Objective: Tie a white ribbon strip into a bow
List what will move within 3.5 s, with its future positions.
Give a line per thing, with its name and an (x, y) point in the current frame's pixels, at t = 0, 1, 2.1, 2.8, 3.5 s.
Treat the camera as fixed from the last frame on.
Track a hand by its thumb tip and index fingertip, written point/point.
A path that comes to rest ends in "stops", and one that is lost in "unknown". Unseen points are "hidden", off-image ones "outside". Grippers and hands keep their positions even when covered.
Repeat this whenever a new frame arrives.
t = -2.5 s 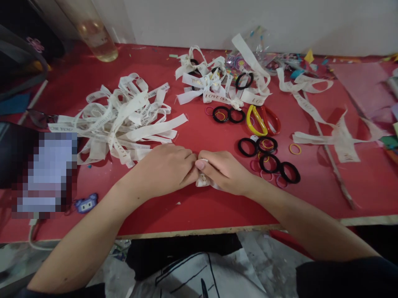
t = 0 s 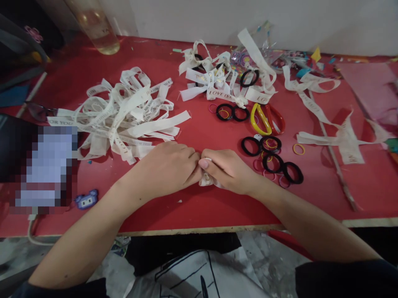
white ribbon bow: (206, 175) (206, 176) (208, 177) (212, 183) (211, 182)
left hand: (198, 164)/(188, 168) (198, 165)/(188, 169) (201, 165)/(190, 169) (207, 168)/(191, 174) (205, 167)/(189, 172)
right hand: (199, 161)/(212, 172) (199, 161)/(211, 172) (201, 162)/(213, 173) (207, 169)/(214, 178) (205, 169)/(213, 177)

